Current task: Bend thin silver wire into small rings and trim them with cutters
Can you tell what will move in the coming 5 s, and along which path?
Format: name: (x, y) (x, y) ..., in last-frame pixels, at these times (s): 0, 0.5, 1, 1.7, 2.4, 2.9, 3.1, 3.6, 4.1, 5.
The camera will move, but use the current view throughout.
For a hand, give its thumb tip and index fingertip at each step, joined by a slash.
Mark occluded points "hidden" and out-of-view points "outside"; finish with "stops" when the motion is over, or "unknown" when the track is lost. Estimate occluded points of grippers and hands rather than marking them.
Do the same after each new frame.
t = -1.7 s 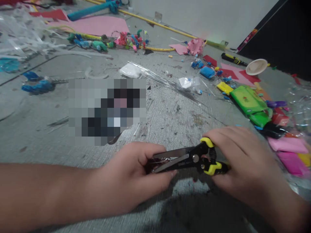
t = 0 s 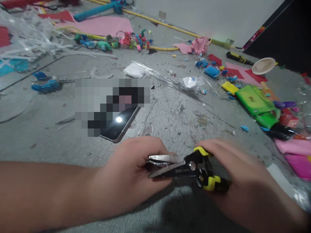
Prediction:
black and yellow cutters: (194, 166) (195, 166) (195, 165) (196, 167) (195, 166) (196, 168) (198, 168) (208, 151) (202, 161) (201, 160)
silver wire ring: (157, 163) (158, 164) (157, 162) (157, 164) (158, 164) (158, 166) (159, 167) (165, 145) (161, 144) (161, 148)
left hand: (172, 168)/(163, 175) (175, 170)/(164, 173) (165, 169)/(161, 174) (169, 171)/(162, 174) (172, 171)/(164, 176) (172, 172)/(167, 175) (172, 174)/(168, 177) (161, 143)/(173, 135) (168, 144)/(166, 150) (168, 143)/(165, 154)
right hand: (207, 169)/(197, 156) (207, 165)/(199, 153) (208, 165)/(202, 156) (209, 167)/(202, 156) (209, 168)/(203, 159) (211, 167)/(203, 160) (214, 167)/(205, 159) (203, 164)/(203, 149) (205, 174)/(198, 162) (195, 169)/(198, 171)

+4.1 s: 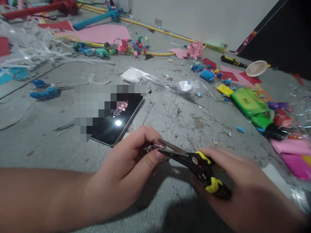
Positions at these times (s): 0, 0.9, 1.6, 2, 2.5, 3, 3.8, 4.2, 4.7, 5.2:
black and yellow cutters: (198, 164) (198, 163) (202, 131) stops
silver wire ring: (157, 149) (157, 153) (163, 153) (179, 164) (175, 161) (175, 162) (173, 162) (174, 164) (175, 171) (176, 167)
left hand: (164, 148)/(162, 155) (164, 148)/(161, 159) (171, 152)/(165, 159) (177, 166)/(173, 172) (182, 175)/(174, 153) (179, 168)/(180, 158) (179, 165)/(179, 162) (180, 166)/(180, 167) (178, 172)/(179, 178) (178, 172)/(184, 171)
right hand: (202, 177)/(195, 165) (193, 172)/(195, 174) (192, 141)/(206, 122) (188, 167)/(186, 155) (193, 167)/(186, 164) (183, 166)/(179, 164) (184, 169)/(179, 170) (185, 172)/(184, 177) (188, 179)/(191, 184) (186, 170)/(186, 172)

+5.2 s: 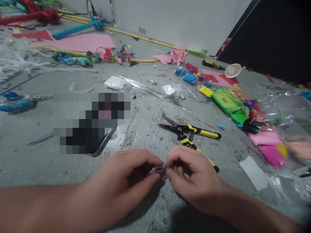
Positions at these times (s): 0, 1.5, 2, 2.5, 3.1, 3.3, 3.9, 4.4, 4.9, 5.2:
silver wire ring: (160, 171) (173, 169) (170, 170) (168, 172) (167, 173) (167, 171) (164, 171) (162, 155) (169, 151) (163, 150)
short straight silver wire: hidden hidden hidden hidden hidden hidden (34, 139) (102, 139) (156, 140) (161, 143)
right hand: (170, 173)/(170, 175) (171, 156)/(169, 155) (169, 158)/(169, 159) (167, 160)/(167, 161) (166, 160)/(166, 160) (165, 160)/(165, 159) (163, 161)/(162, 160) (162, 149)/(166, 142) (177, 146)/(170, 139) (175, 146)/(171, 139)

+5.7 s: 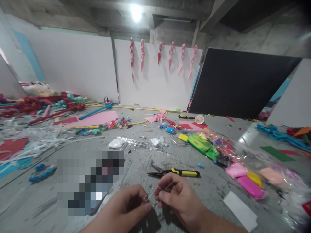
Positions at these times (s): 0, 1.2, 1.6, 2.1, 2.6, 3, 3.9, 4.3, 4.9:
silver wire ring: (150, 199) (150, 199) (149, 190) (151, 193) (151, 196) stops
short straight silver wire: (158, 189) (157, 191) (160, 188) (164, 186) (165, 186) (159, 194) (158, 198) (157, 199) (158, 197)
left hand: (153, 202)/(145, 212) (152, 197)/(144, 203) (154, 197)/(150, 197) (155, 197)/(152, 200) (158, 201)/(152, 208) (158, 201)/(151, 211) (162, 205)/(155, 208) (159, 204)/(156, 209) (159, 204)/(156, 212)
right hand: (159, 194)/(160, 187) (152, 196)/(154, 194) (153, 199)/(157, 200) (159, 190)/(159, 194) (158, 193)/(159, 194) (156, 194)/(158, 197) (157, 199)/(159, 201) (157, 198)/(160, 201) (159, 195)/(161, 200)

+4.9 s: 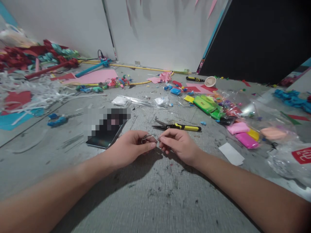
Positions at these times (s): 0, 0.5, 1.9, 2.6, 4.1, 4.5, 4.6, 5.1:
silver wire ring: (151, 140) (151, 140) (152, 142) (153, 148) (149, 140) (153, 139) stops
short straight silver wire: (158, 140) (163, 137) (158, 145) (160, 151) (144, 154) (156, 139) stops
right hand: (159, 138)/(161, 142) (159, 140)/(161, 142) (159, 145)/(159, 147) (164, 153)/(163, 152) (164, 134)/(168, 133) (161, 141)/(159, 140) stops

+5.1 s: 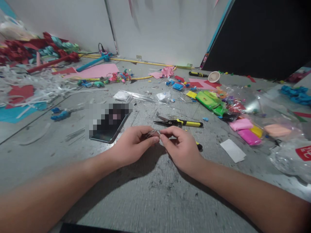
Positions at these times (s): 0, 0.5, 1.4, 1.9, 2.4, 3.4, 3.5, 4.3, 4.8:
silver wire ring: (154, 134) (156, 137) (157, 139) (154, 143) (155, 139) stops
short straight silver wire: (157, 134) (146, 148) (157, 139) (156, 152) (160, 153) (154, 151) (151, 157) (165, 150) (153, 153)
left hand: (160, 138)/(156, 145) (162, 136)/(159, 144) (163, 139)/(160, 148) (162, 139)/(158, 150) (164, 142)/(153, 154) (163, 147)/(158, 155) (162, 149)/(158, 156) (163, 144)/(161, 151) (162, 143)/(158, 151)
right hand: (160, 135)/(158, 135) (163, 133)/(159, 134) (165, 138)/(160, 143) (164, 139)/(156, 140) (161, 139)/(156, 140) (157, 143)/(157, 140) (157, 142)/(158, 140) (164, 136)/(159, 136) (164, 137)/(159, 136)

